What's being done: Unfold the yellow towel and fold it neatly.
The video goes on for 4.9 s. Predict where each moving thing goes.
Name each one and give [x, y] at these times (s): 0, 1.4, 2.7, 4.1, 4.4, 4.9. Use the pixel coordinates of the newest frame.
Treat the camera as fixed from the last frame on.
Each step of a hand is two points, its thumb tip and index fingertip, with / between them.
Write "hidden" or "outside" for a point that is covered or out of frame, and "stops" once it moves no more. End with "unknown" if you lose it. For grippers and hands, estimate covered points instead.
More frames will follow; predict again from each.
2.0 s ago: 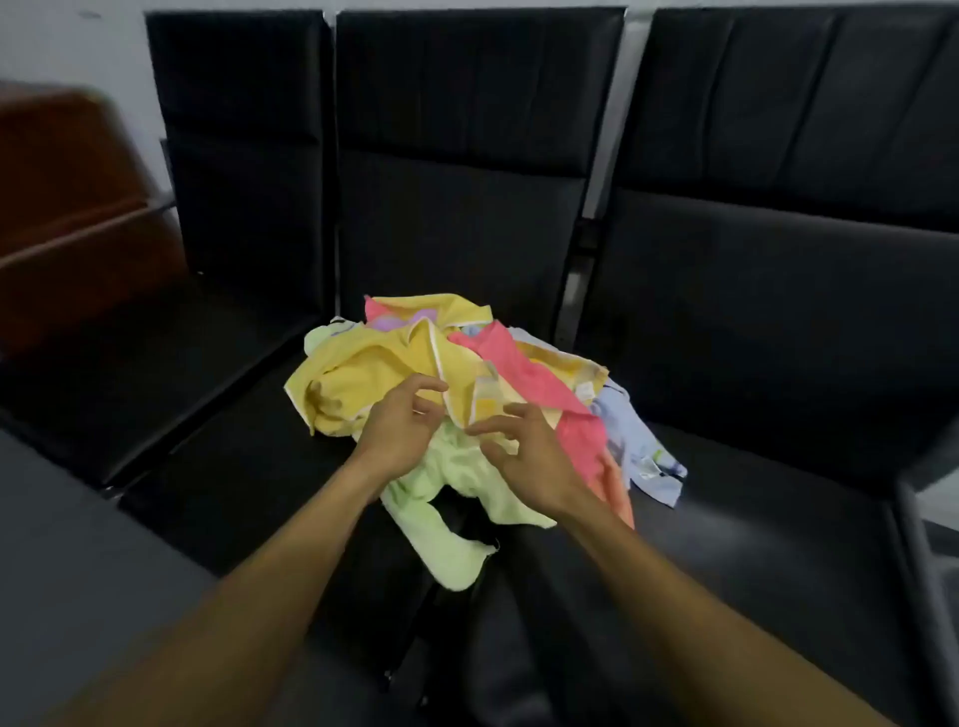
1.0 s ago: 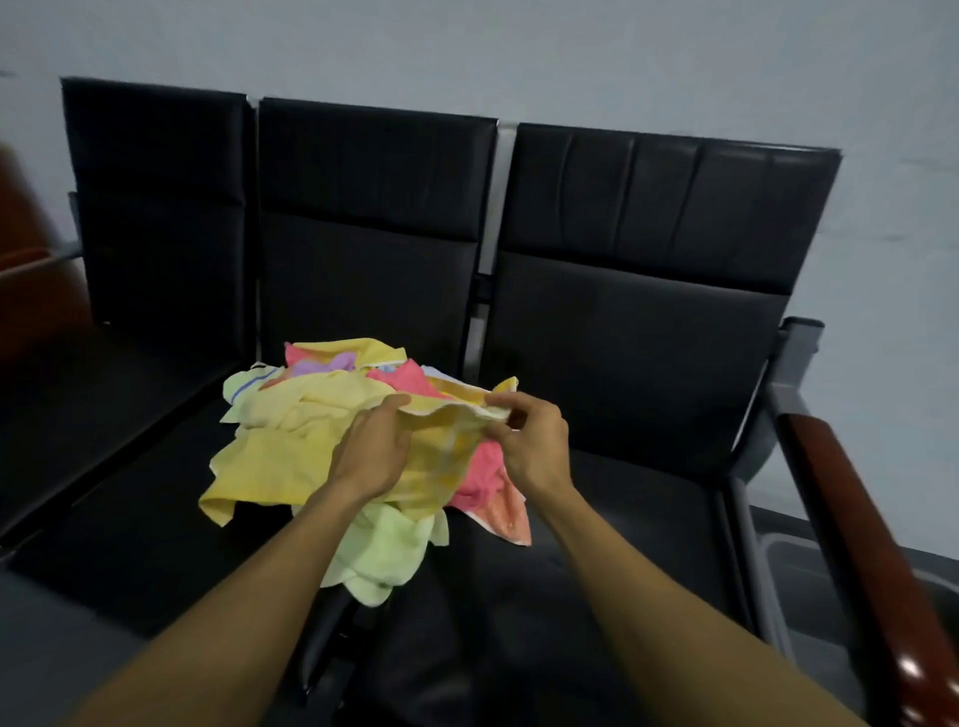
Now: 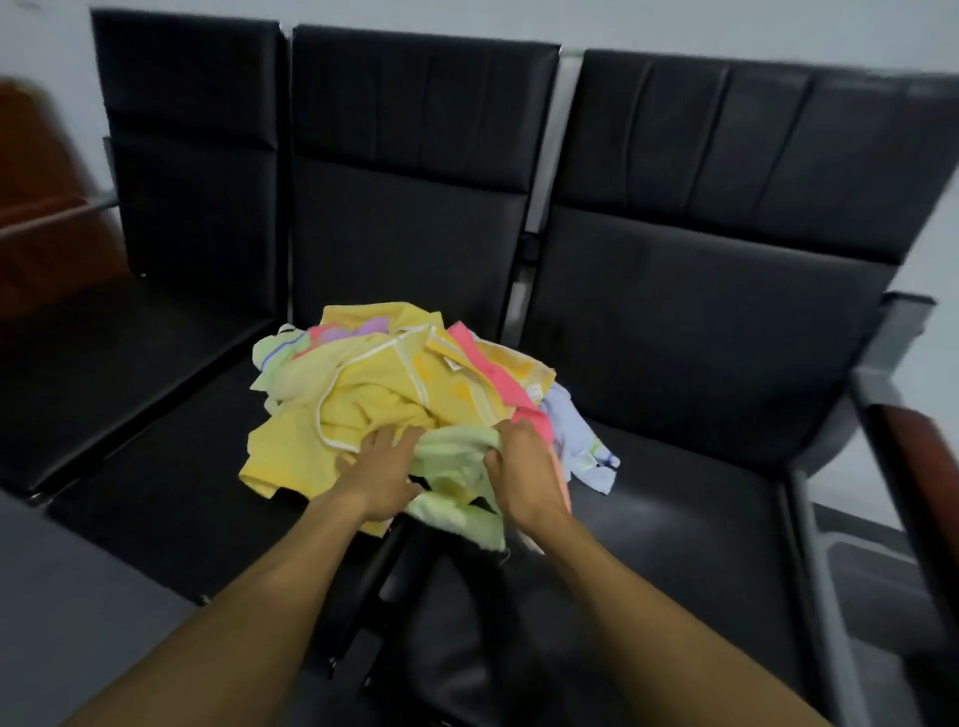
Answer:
yellow towel with white trim: [382, 402] [369, 412] [494, 415] [693, 612] [691, 607] [633, 584]
light green towel: [454, 480] [419, 478] [475, 532] stops
left hand: [419, 481]/[421, 426] [346, 531]/[320, 483] [487, 434]/[468, 406] [711, 589]/[685, 545] [637, 575]/[668, 531] [557, 496]/[557, 487]
right hand: [493, 448]/[489, 449] [451, 468]/[443, 436] [498, 406]/[493, 404] [705, 571]/[702, 539] [741, 546]/[736, 559] [698, 563]/[710, 571]

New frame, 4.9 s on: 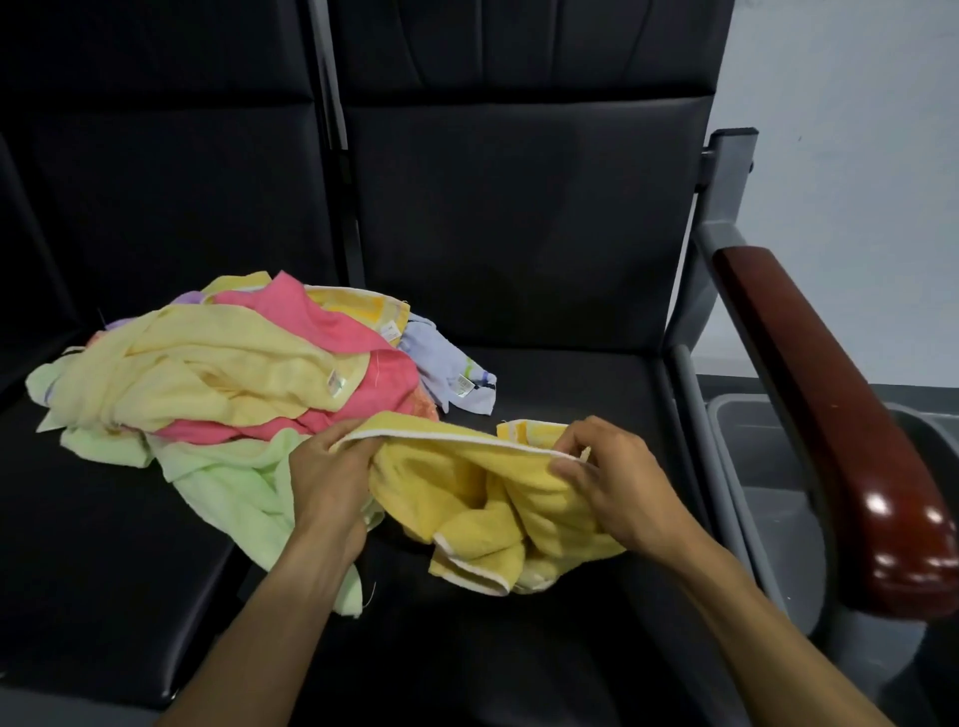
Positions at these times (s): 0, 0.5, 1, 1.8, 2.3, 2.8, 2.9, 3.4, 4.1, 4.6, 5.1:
yellow towel with white trim: [482, 502] [520, 526] [506, 521] [475, 511] [509, 540] [489, 517] [484, 517] [491, 529] [489, 514] [468, 509] [463, 514]
left hand: [387, 432]/[382, 421] [507, 477]/[501, 492] [519, 482]/[506, 499] [421, 425]/[418, 435] [535, 492]/[524, 505] [480, 437]/[492, 446] [473, 436]/[480, 434] [484, 444]/[487, 451] [447, 438]/[463, 441] [367, 431]/[383, 436] [325, 436]/[340, 440]
right hand: [550, 458]/[559, 464] [505, 445]/[508, 463] [510, 451]/[533, 475] [531, 456]/[553, 472] [522, 444]/[510, 454] [518, 451]/[505, 443] [522, 466]/[503, 446] [500, 447]/[503, 468] [505, 458]/[576, 485] [554, 480]/[588, 493] [589, 455]/[620, 480]

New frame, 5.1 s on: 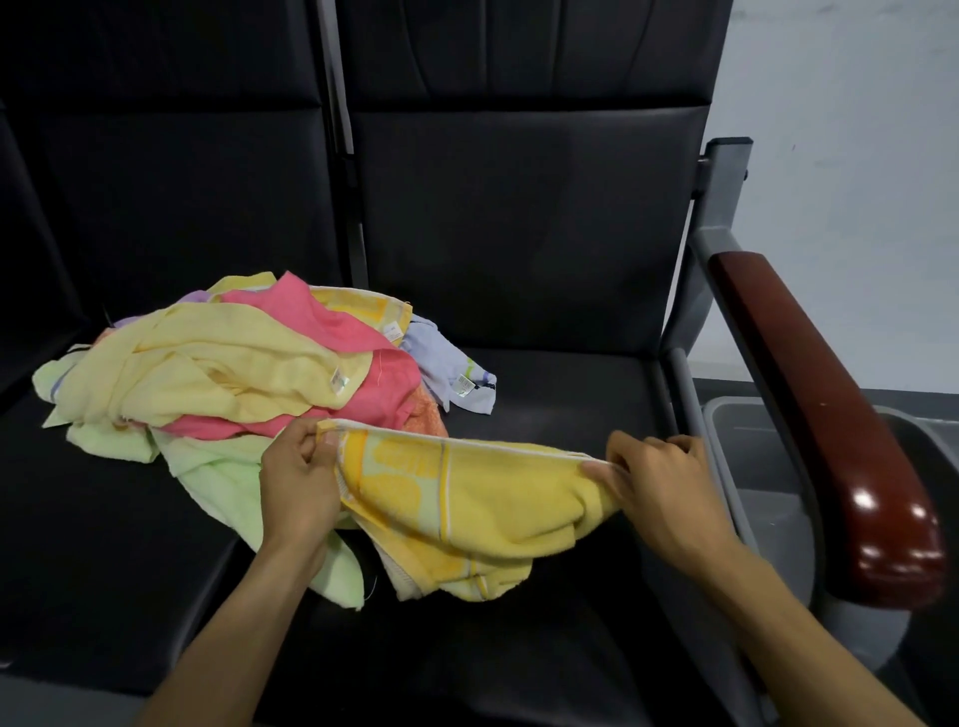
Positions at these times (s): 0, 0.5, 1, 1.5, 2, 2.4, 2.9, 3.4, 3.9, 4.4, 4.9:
yellow towel with white trim: [465, 507] [467, 501] [458, 502] [465, 492] [473, 462] [486, 460] [507, 661] [511, 606] [519, 598] [512, 608] [513, 618]
left hand: [330, 430]/[345, 434] [307, 428]/[319, 422] [304, 420]/[323, 417] [299, 400]/[319, 408] [199, 275]/[209, 295] [79, 198]/[103, 234] [108, 351]/[141, 376] [318, 418]/[324, 436] [447, 432]/[441, 454] [502, 456]/[496, 468] [501, 490]/[490, 488]
right hand: [588, 451]/[617, 476] [630, 475]/[627, 477] [623, 461]/[627, 459] [645, 415]/[642, 431] [790, 244]/[783, 289] [934, 154]/[916, 219] [948, 316]/[901, 349] [688, 412]/[679, 436] [569, 417]/[564, 442] [509, 457]/[509, 470] [529, 480]/[522, 446]

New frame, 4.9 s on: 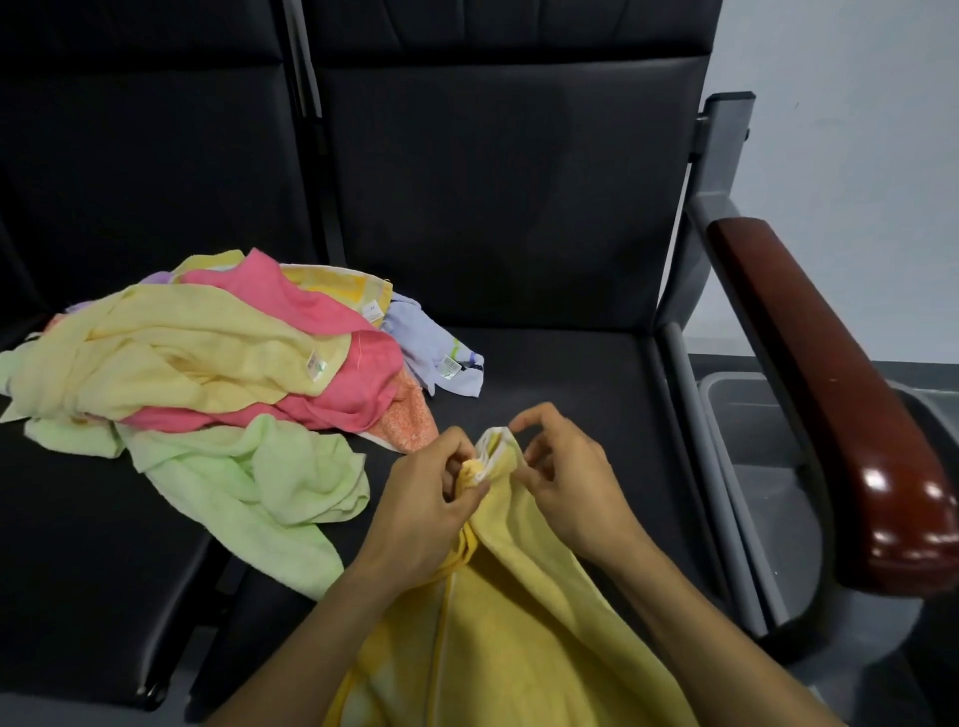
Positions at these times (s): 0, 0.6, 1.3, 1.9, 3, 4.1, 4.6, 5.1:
yellow towel with white trim: [502, 615] [493, 621] [458, 591] [469, 592] [481, 641] outside [501, 634] [488, 578]
left hand: [488, 480]/[475, 479] [487, 493]/[483, 490] [396, 435]/[396, 431] [408, 418]/[415, 409] [298, 269]/[304, 299] [354, 367]/[367, 393] [422, 434]/[429, 437] [422, 402]/[444, 448]
right hand: [518, 468]/[509, 432] [524, 485]/[518, 482] [529, 458]/[536, 460] [561, 411]/[569, 425] [694, 250]/[736, 298] [680, 370]/[691, 403] [593, 426]/[595, 448] [579, 405]/[571, 442]

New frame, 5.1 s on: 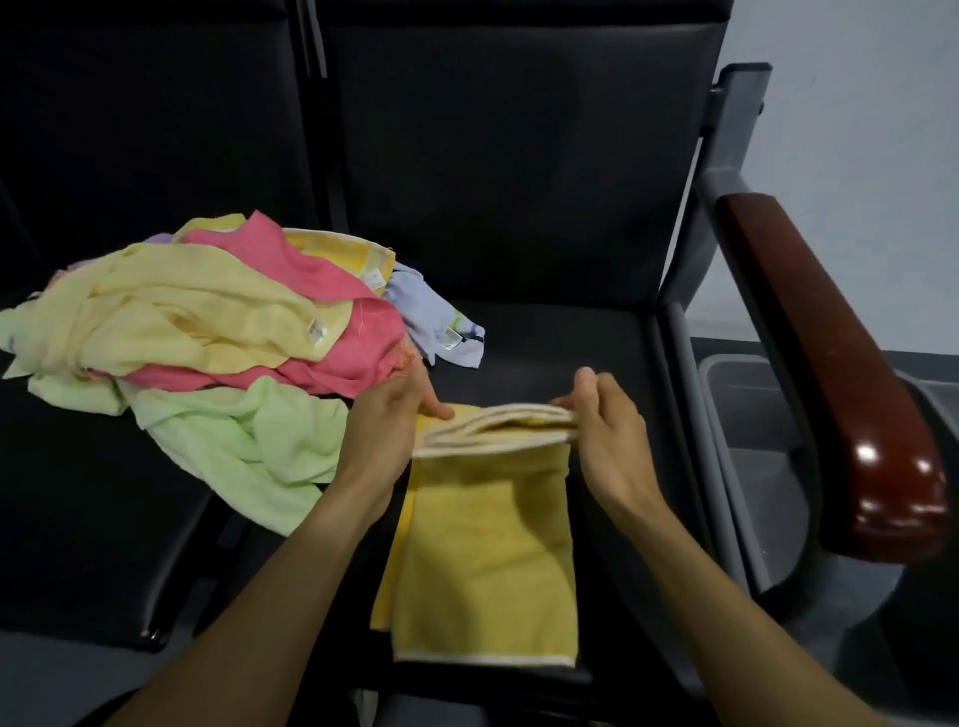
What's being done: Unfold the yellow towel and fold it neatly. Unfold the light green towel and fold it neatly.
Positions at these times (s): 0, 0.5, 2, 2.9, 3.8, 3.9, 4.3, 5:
yellow towel with white trim: [482, 532] [488, 535] [520, 496] [539, 342] [542, 352] stops
light green towel: [247, 442] [247, 442] [247, 442] [247, 442] [247, 442] [247, 442] [234, 449] [292, 438]
left hand: [422, 364]/[443, 411] [450, 497]/[444, 451] [519, 495]/[515, 445] [530, 338]/[532, 303] [301, 472]/[314, 415] [276, 480]/[298, 422] [333, 403]/[331, 420] [284, 440]/[280, 386]
right hand: [577, 371]/[568, 408] [533, 496]/[537, 471] [532, 512]/[542, 482] [543, 346]/[552, 306] [353, 463]/[342, 422] [333, 472]/[323, 428] [365, 427]/[364, 433] [381, 386]/[362, 370]

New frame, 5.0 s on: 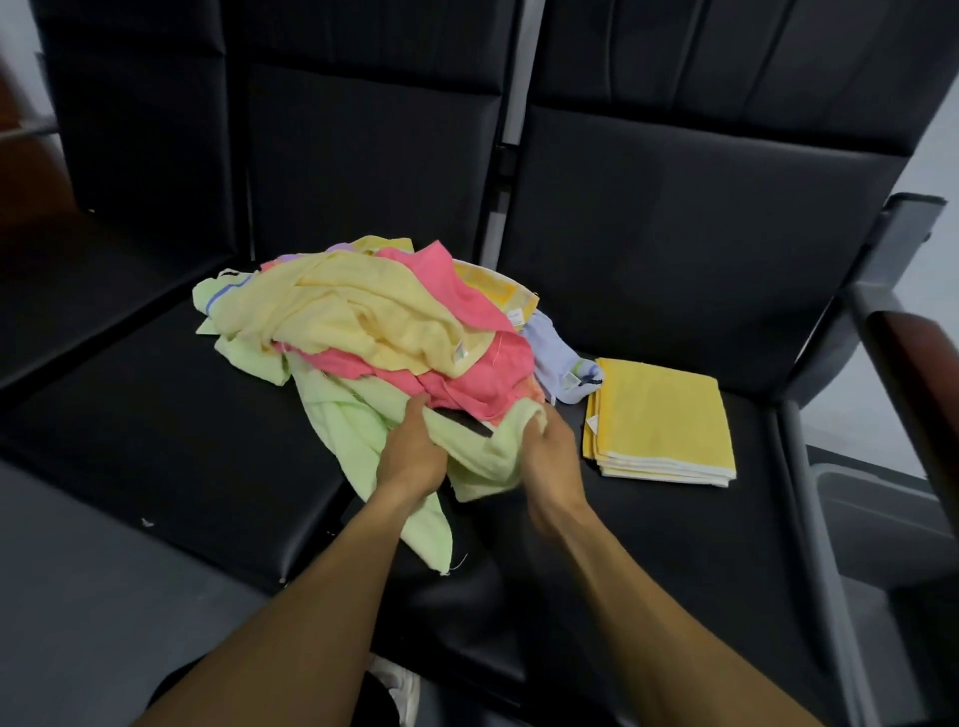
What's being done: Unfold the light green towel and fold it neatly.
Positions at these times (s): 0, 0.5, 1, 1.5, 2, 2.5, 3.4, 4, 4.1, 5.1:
light green towel: [427, 442] [405, 432] [418, 463] [443, 440] [492, 485] [481, 480] [525, 495] [494, 487] [490, 484] [539, 488]
left hand: [426, 443]/[429, 394] [446, 420]/[455, 369] [414, 420]/[420, 393] [554, 428]/[564, 412] [656, 506]/[660, 483] [600, 461]/[625, 457] [600, 428]/[571, 451] [653, 480]/[650, 467] [646, 461]/[640, 468] [566, 391]/[579, 395]
right hand: [533, 416]/[513, 397] [513, 431]/[513, 421] [448, 442]/[465, 430] [581, 456]/[581, 441] [709, 516]/[711, 520] [675, 492]/[672, 468] [728, 460]/[715, 472] [666, 499]/[667, 466] [677, 503]/[668, 475] [721, 519]/[691, 488]

